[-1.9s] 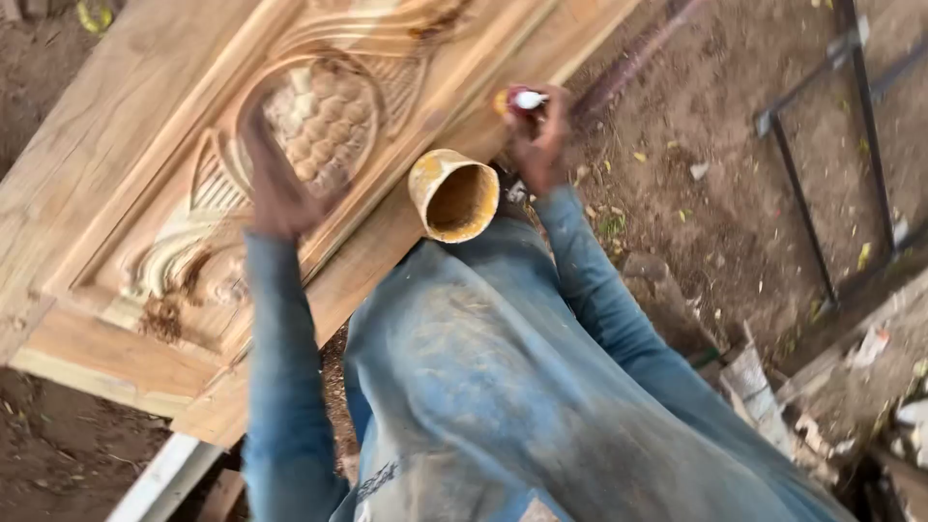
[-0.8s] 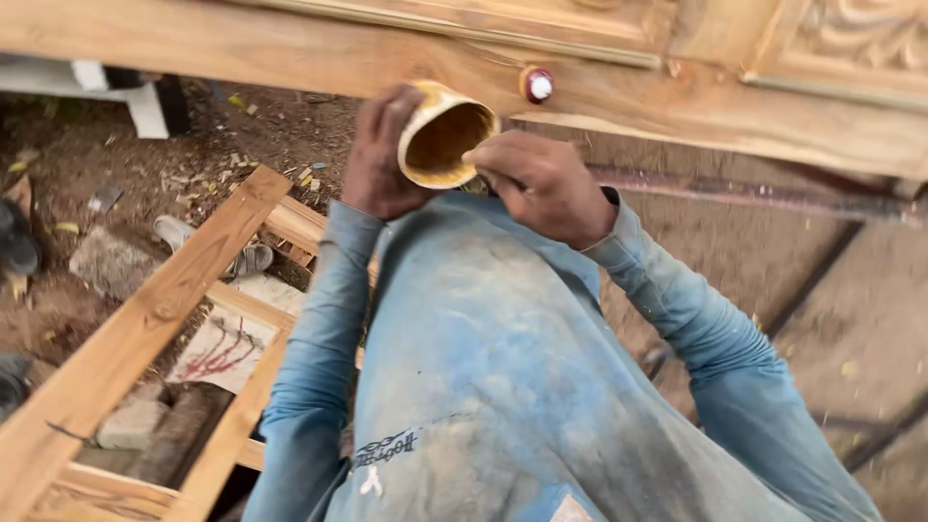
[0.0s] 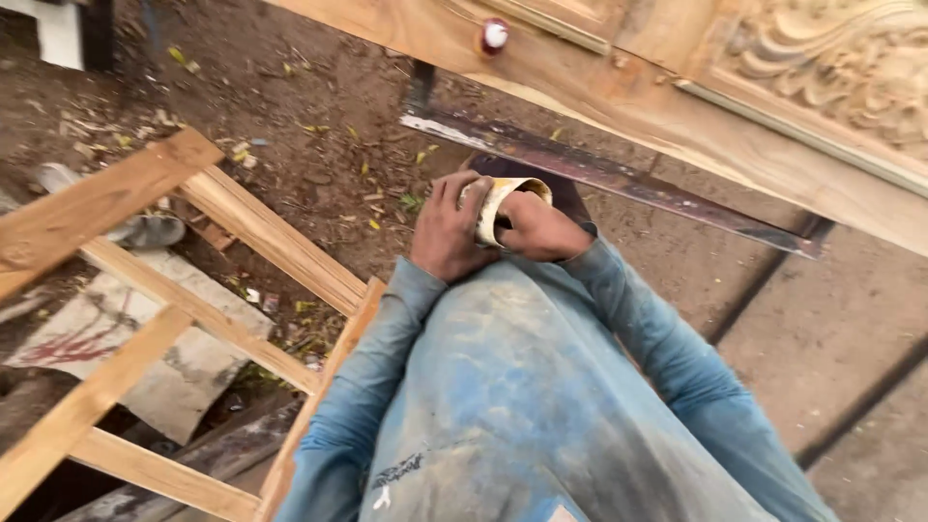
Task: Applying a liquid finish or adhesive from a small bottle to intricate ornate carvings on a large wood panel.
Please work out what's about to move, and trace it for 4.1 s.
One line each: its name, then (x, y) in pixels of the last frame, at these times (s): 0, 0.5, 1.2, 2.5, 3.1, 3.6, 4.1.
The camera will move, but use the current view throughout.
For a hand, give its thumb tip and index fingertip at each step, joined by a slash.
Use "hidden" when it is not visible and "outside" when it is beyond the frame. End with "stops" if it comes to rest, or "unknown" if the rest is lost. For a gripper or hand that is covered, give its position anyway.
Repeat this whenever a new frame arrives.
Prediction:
stained plastic cup of sawdust: (508, 207) (572, 157) (471, 127) outside (378, 2) stops
left hand: (498, 249)/(491, 179) (562, 199)/(556, 125) (459, 158)/(468, 76) (414, 33)/outside (415, 50)/outside (405, 117)/(341, 91) (639, 37)/(604, 47)
right hand: (498, 234)/(485, 223) (567, 183)/(545, 164) (648, 12)/(648, 6) outside outside outside outside

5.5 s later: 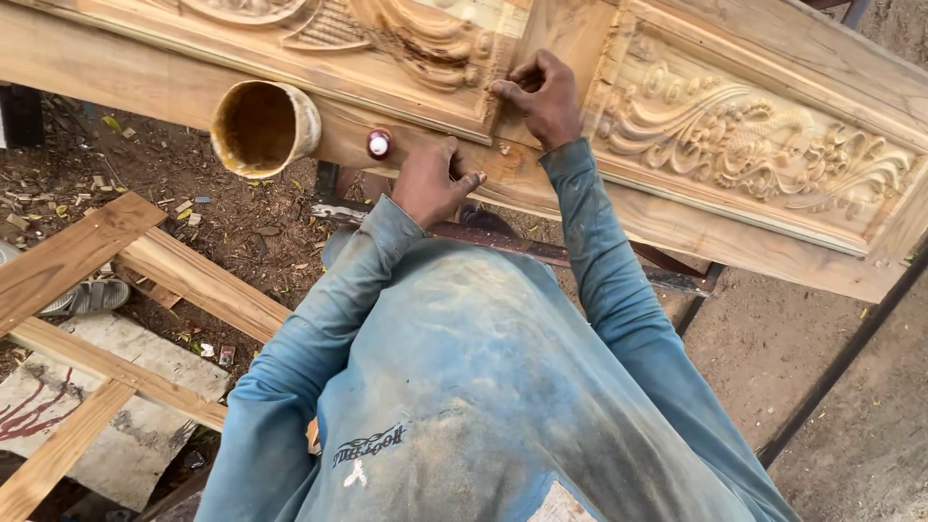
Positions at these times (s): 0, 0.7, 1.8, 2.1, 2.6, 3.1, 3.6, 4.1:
left hand: (480, 178)/(453, 173) (491, 132)/(478, 122) (480, 109)/(482, 71) (473, 112)/(477, 72) (474, 117)/(477, 77) (462, 149)/(471, 123) (444, 235)/(434, 200) (426, 233)/(430, 195)
right hand: (495, 84)/(517, 80) (510, 78)/(519, 81) (513, 92)/(515, 90) (513, 85)/(511, 73) (504, 96)/(508, 85) (493, 112)/(496, 88) (522, 129)/(520, 91) (501, 138)/(514, 109)

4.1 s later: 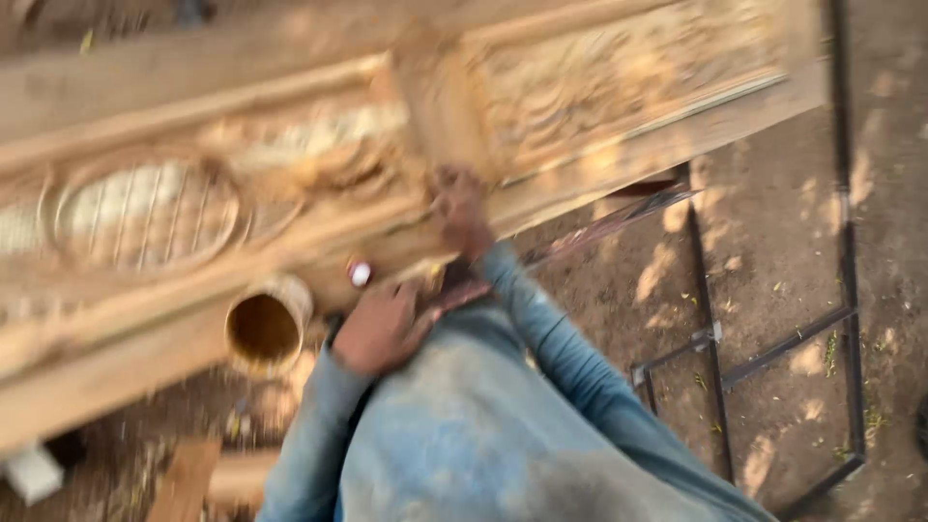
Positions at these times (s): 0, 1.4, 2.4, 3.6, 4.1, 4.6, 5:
left hand: (436, 315)/(417, 284) (421, 325)/(395, 291) (424, 324)/(398, 292) (420, 322)/(397, 287) (402, 323)/(385, 287) (387, 317)/(370, 282) (389, 322)/(367, 285)
right hand: (438, 199)/(432, 173) (431, 191)/(433, 148) (418, 196)/(412, 160) (422, 187)/(428, 152) (433, 171)/(433, 154) (430, 158)/(430, 156) (438, 185)/(419, 163)

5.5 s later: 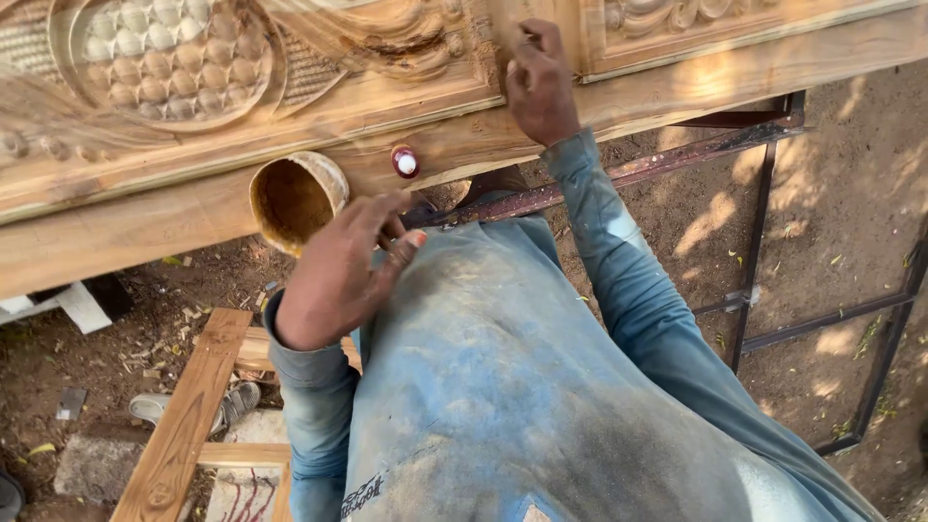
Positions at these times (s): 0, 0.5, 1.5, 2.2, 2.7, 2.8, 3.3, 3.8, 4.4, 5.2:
small red glue bottle with white nozzle: (406, 161) (406, 161) (608, 223) (562, 234) (617, 225) (637, 208) (569, 80) (535, 42) stops
left hand: (420, 239)/(409, 197) (280, 235)/(272, 230) (517, 190)/(514, 174) (570, 229)/(567, 209) (565, 219)/(562, 199) (560, 215)/(557, 198) (513, 213)/(498, 192) (525, 232)/(511, 213) (509, 230)/(488, 207) (498, 233)/(475, 206)
right hand: (516, 64)/(506, 53) (415, 188)/(417, 131) (589, 209)/(602, 217) (562, 235)/(567, 231) (607, 228)/(616, 212) (627, 209)/(637, 191) (557, 91)/(571, 57) (560, 51)/(533, 19) (553, 50)/(521, 23) (556, 42)/(524, 22)

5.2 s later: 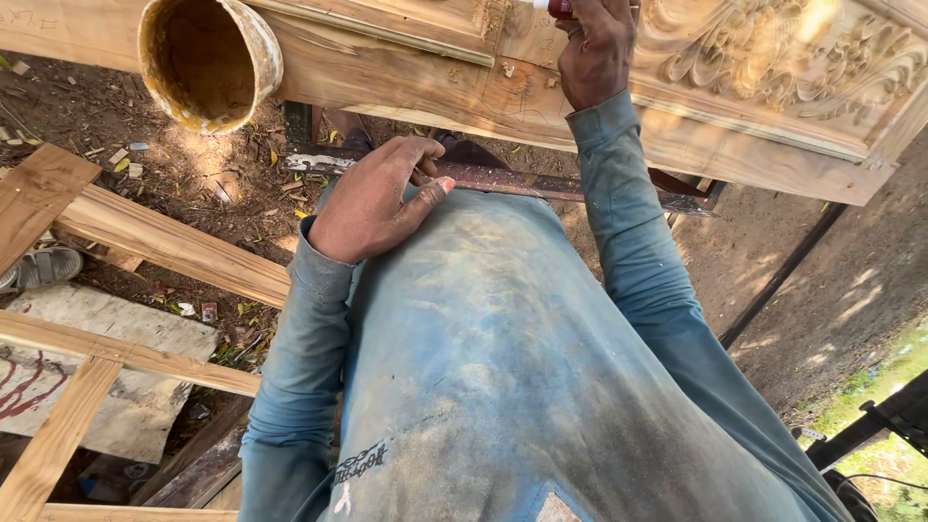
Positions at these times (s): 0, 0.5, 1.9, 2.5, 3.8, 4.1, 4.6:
small red glue bottle with white nozzle: (560, 7) (558, 2) (568, 2) (563, 9) (310, 161) (176, 177) (122, 136)
left hand: (449, 189)/(434, 150) (437, 184)/(425, 142) (436, 170)/(424, 138) (433, 167)/(419, 137) (339, 218)/(263, 117) (229, 183)/(177, 151) (175, 123)/(153, 118)
right hand: (578, 18)/outside (573, 11)/outside (581, 16)/outside (580, 23)/outside (325, 176)/(322, 119) (248, 104)/(221, 92) (241, 98)/(244, 84)

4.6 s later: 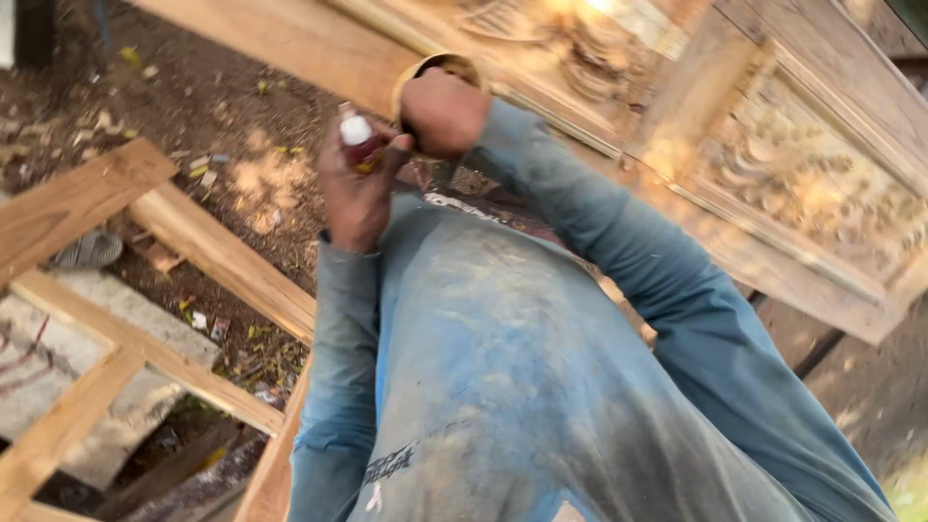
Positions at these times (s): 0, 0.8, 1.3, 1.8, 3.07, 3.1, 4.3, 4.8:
small red glue bottle with white nozzle: (362, 144) (379, 145) (390, 148) (386, 144) (386, 142) (385, 141) (391, 140) (393, 140)
left hand: (412, 143)/(388, 136) (428, 146)/(402, 140) (438, 148)/(411, 141) (434, 146)/(405, 138) (437, 142)/(404, 143) (438, 141)/(405, 144) (443, 148)/(410, 144) (445, 149)/(412, 143)
right hand: (419, 137)/(424, 127) (408, 151)/(420, 141) (416, 156)/(432, 133) (632, 116)/(633, 107) (648, 93)/(643, 89) (648, 93)/(642, 88) (662, 112)/(661, 99) (636, 145)/(663, 98)

